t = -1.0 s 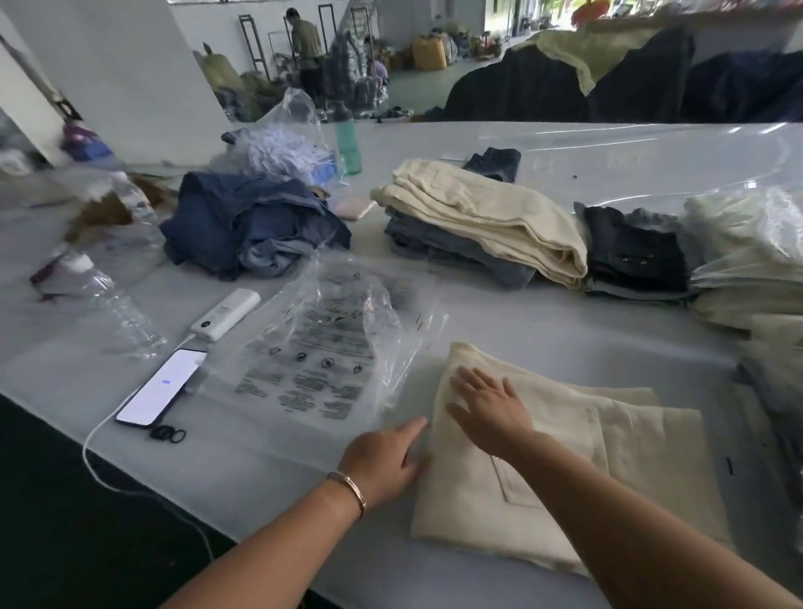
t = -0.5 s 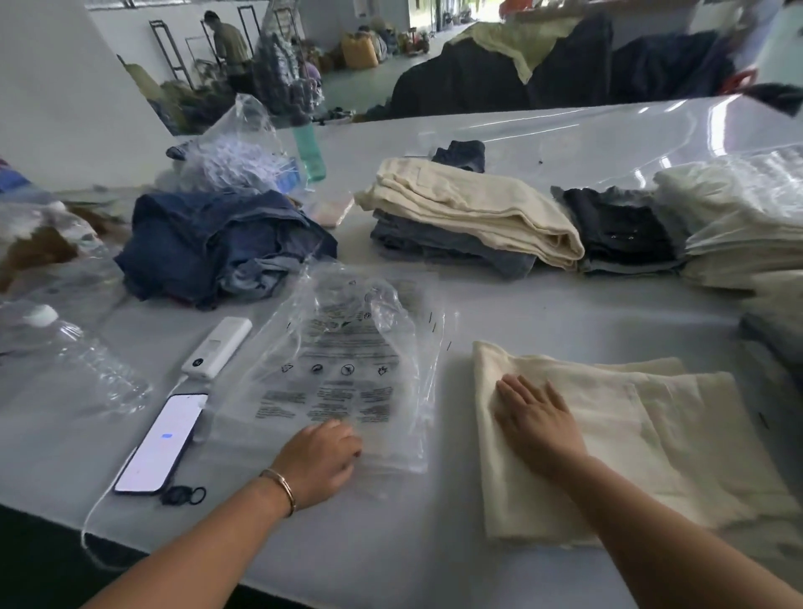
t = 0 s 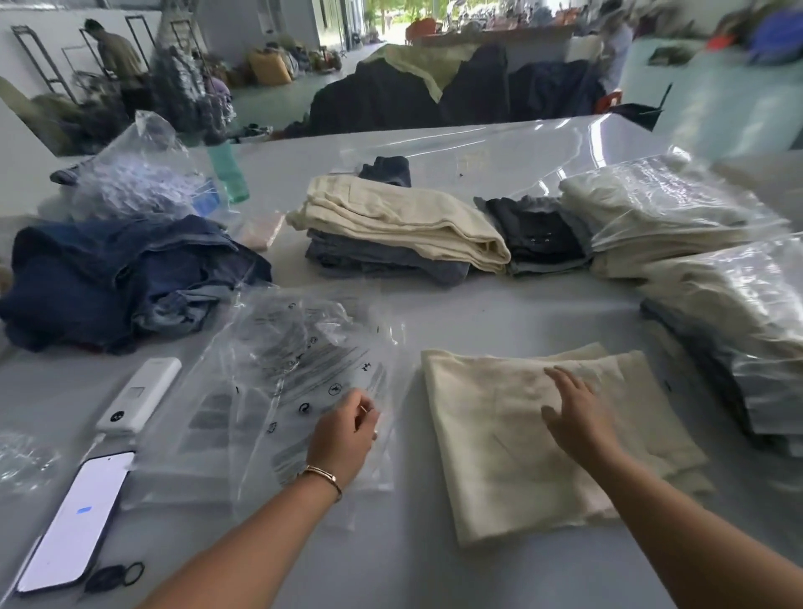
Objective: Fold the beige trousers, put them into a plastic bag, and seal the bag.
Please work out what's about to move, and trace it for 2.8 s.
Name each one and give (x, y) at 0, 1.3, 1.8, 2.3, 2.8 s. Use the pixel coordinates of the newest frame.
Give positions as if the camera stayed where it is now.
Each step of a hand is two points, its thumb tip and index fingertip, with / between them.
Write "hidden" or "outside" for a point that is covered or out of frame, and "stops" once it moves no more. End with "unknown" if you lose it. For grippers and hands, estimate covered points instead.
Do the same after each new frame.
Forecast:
beige trousers: (552, 437) (563, 453) (558, 465) (564, 392) (485, 459)
clear printed plastic bag: (307, 383) (320, 405) (325, 395) (323, 389) (342, 388)
left hand: (376, 409)/(373, 416) (397, 423)/(396, 419) (424, 436)/(419, 422) (410, 426)/(419, 430) (373, 336)/(384, 336)
right hand: (544, 408)/(549, 366) (586, 496)/(547, 398) (605, 520)/(562, 439) (568, 393)/(568, 375) (502, 463)/(458, 419)

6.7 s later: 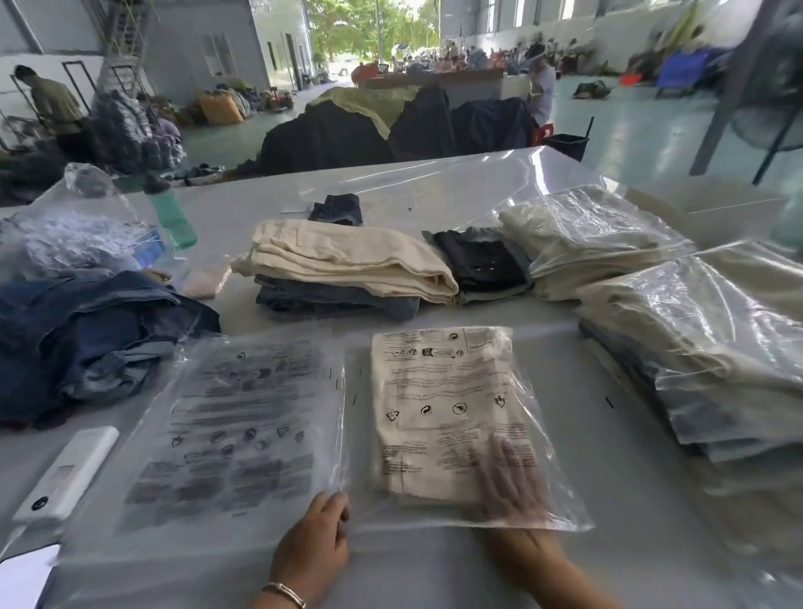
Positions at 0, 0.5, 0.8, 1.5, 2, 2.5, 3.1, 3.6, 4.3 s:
beige trousers: (447, 412) (452, 421) (463, 423) (468, 424) (474, 422) (466, 435) (452, 440) (520, 401) (789, 309)
clear printed plastic bag: (452, 427) (454, 440) (463, 446) (467, 445) (478, 442) (470, 456) (455, 457) (534, 405) outside
left hand: (344, 523)/(350, 505) (353, 547)/(349, 541) (532, 557)/(529, 579) (585, 542)/(599, 556) (372, 552)/(379, 567) (363, 550)/(359, 560) (421, 474)/(415, 477) (485, 419)/(492, 394) (761, 337)/(778, 343)
right hand: (486, 473)/(481, 471) (617, 560)/(621, 564) (592, 530)/(605, 545) (599, 545)/(595, 518) (626, 529)/(619, 503) (587, 475)/(594, 490) (508, 490)/(519, 498) (587, 421)/(580, 397) outside

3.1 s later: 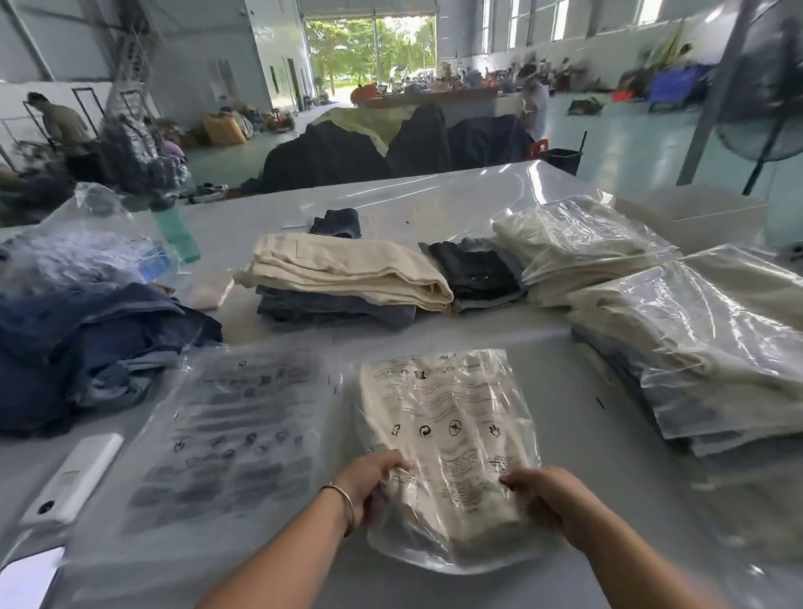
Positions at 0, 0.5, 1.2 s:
beige trousers: (445, 439) (509, 399) (764, 307)
clear printed plastic bag: (448, 455) (520, 400) (788, 305)
left hand: (415, 472)/(410, 475) (473, 414)/(480, 391) (736, 333)/(751, 338)
right hand: (499, 486)/(510, 493) (570, 414)/(563, 391) outside

